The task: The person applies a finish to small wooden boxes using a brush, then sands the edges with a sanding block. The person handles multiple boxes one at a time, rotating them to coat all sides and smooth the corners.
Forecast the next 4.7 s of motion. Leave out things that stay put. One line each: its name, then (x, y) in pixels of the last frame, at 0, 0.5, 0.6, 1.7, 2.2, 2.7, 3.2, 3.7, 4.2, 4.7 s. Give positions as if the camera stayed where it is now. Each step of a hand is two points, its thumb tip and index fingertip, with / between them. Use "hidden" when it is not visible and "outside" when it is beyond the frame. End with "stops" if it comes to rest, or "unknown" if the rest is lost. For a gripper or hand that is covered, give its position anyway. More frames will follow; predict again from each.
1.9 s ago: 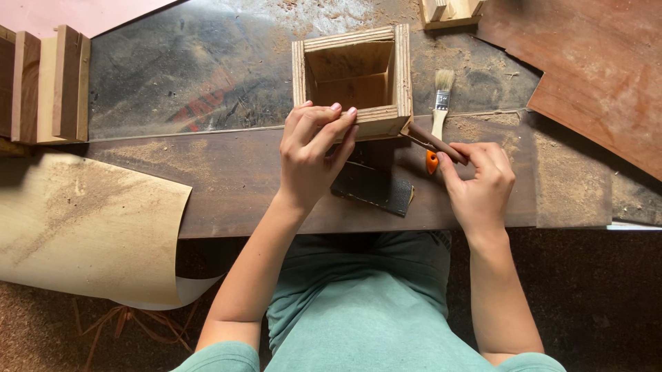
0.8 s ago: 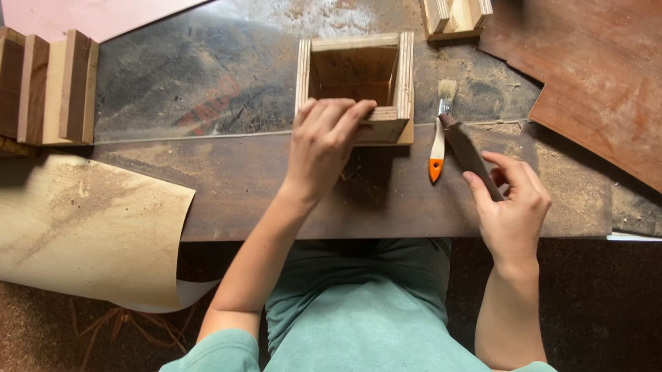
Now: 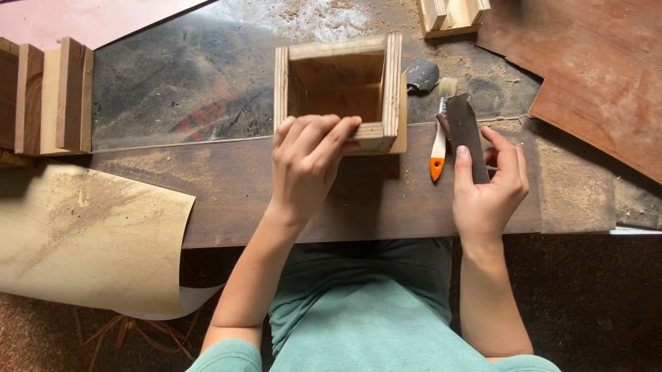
open plywood box: (339, 95) (339, 108) (337, 109) (342, 113) (342, 117) (341, 116) (342, 119) (342, 123) (348, 121) (350, 125)
folded dark gray sandpaper: (467, 139) (394, 160) (391, 160) (402, 118) (403, 112) (405, 113) (401, 138) (403, 115) (396, 132) (397, 144)
left hand: (349, 139)/(355, 115) (379, 149)/(362, 122) (380, 144)/(364, 130) (393, 157)/(370, 144) (394, 158)/(372, 147) (395, 166)/(366, 150) (396, 168)/(364, 156) (393, 174)/(367, 157) stops
right hand: (464, 150)/(483, 132) (366, 197)/(398, 142) (368, 193)/(400, 139) (396, 182)/(405, 119) (399, 167)/(403, 104) (408, 162)/(404, 101) (402, 192)/(400, 133) (419, 174)/(399, 132) (416, 188)/(394, 147) (414, 203)/(392, 160)

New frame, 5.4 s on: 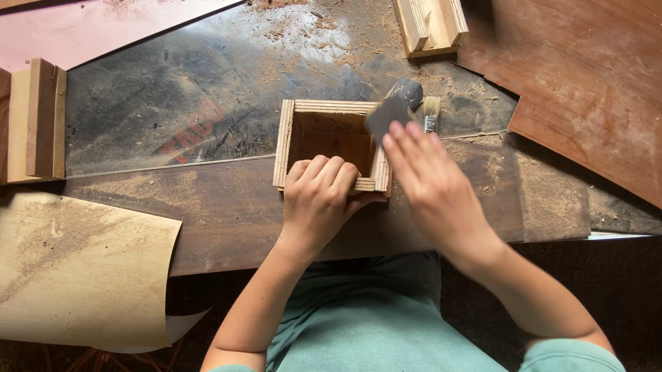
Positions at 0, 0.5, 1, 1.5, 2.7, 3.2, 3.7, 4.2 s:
folded dark gray sandpaper: (393, 127) (456, 131) (403, 143) (404, 159) (386, 167) (387, 145) (387, 135) (386, 154)
right hand: (416, 170)/(392, 134) (470, 134)/(479, 124) (397, 140)/(413, 118) (395, 200)/(393, 134) (405, 178)/(383, 157) (408, 153)/(386, 137) (409, 139)/(387, 123) (405, 166)/(388, 147)

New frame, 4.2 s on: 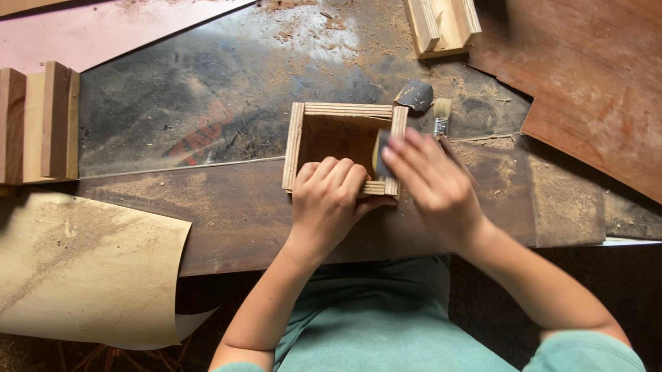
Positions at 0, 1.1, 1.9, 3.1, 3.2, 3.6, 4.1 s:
folded dark gray sandpaper: (389, 155) (386, 178) (397, 118) (394, 173) (397, 129) (400, 193) (395, 121)
right hand: (409, 167)/(391, 148) (406, 186)/(386, 169) (415, 131)/(394, 109) (411, 179)/(393, 162) (413, 136)/(393, 122) (427, 216)/(398, 187) (421, 141)/(395, 114)

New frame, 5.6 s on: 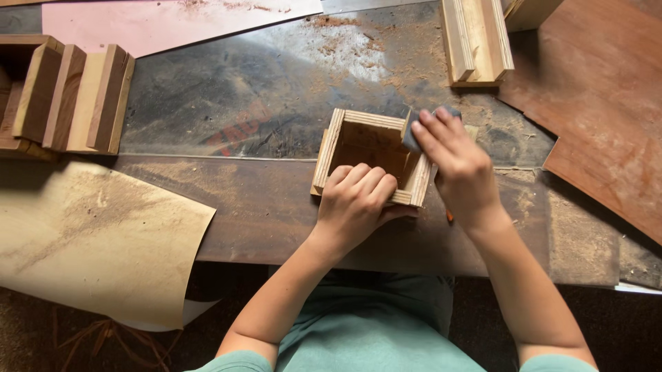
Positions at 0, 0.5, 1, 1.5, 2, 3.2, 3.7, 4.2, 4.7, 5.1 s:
open plywood box: (373, 158) (375, 160) (378, 166) (380, 167) (383, 167) (379, 170) (378, 169) (378, 169) stops
folded dark gray sandpaper: (418, 132) (417, 203) (437, 138) (419, 179) (418, 224) (433, 142) (427, 174) (412, 230) (437, 134) (418, 217)
left hand: (416, 211)/(386, 189) (408, 210)/(385, 190) (413, 222)/(385, 198) (412, 226)/(385, 203) (408, 223)/(387, 202) (415, 228)/(385, 204) (413, 229)/(383, 203) (400, 224)/(385, 204) (414, 229)/(382, 207) (409, 231)/(386, 207)
right hand: (434, 142)/(415, 120) (440, 226)/(418, 197) (458, 163)/(438, 128) (445, 201)/(424, 174) (443, 248)/(420, 215) (454, 165)/(434, 132) (450, 190)/(431, 165) (438, 257)/(413, 225) (460, 154)/(439, 125) (435, 234)/(417, 212)

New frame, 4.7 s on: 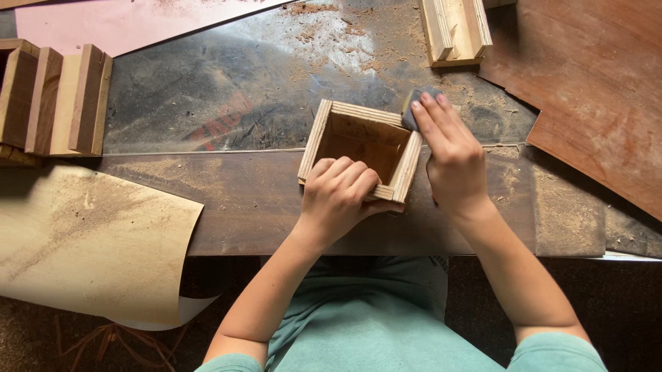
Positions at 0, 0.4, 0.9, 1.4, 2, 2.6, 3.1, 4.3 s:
open plywood box: (361, 152) (365, 154) (364, 149) (367, 146) (352, 138) (360, 149) (363, 147) (368, 152)
folded dark gray sandpaper: (418, 113) (403, 194) (451, 115) (432, 196) (412, 154) (406, 173) (411, 171) (420, 171)
left hand: (400, 207)/(368, 187) (395, 209)/(372, 187) (405, 202)/(374, 180) (406, 206)/(378, 167) (365, 216)/(360, 165) (394, 214)/(384, 179) (393, 209)/(377, 192) (382, 193)/(375, 198)
right hand: (442, 131)/(419, 103) (421, 211)/(402, 188) (467, 129)/(456, 95) (428, 195)/(441, 174) (407, 153)/(414, 125) (418, 219)/(410, 177) (412, 219)/(406, 180) (442, 224)/(416, 179)

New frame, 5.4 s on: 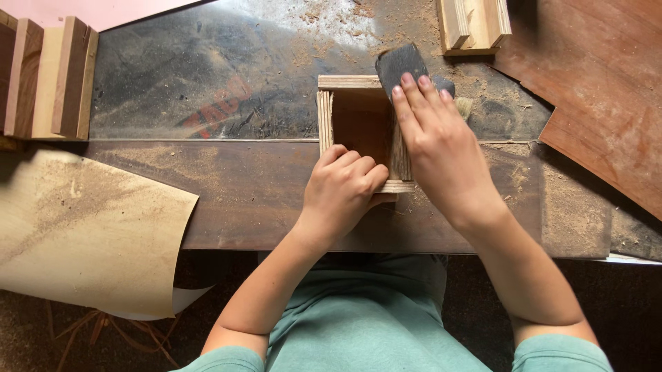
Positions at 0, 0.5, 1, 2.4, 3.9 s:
folded dark gray sandpaper: (403, 74) (413, 141) (405, 164) (409, 121) (409, 135)
right hand: (425, 124)/(398, 85) (430, 198)/(411, 153) (431, 221)/(403, 174) (433, 175)/(406, 132) (426, 194)/(406, 148)

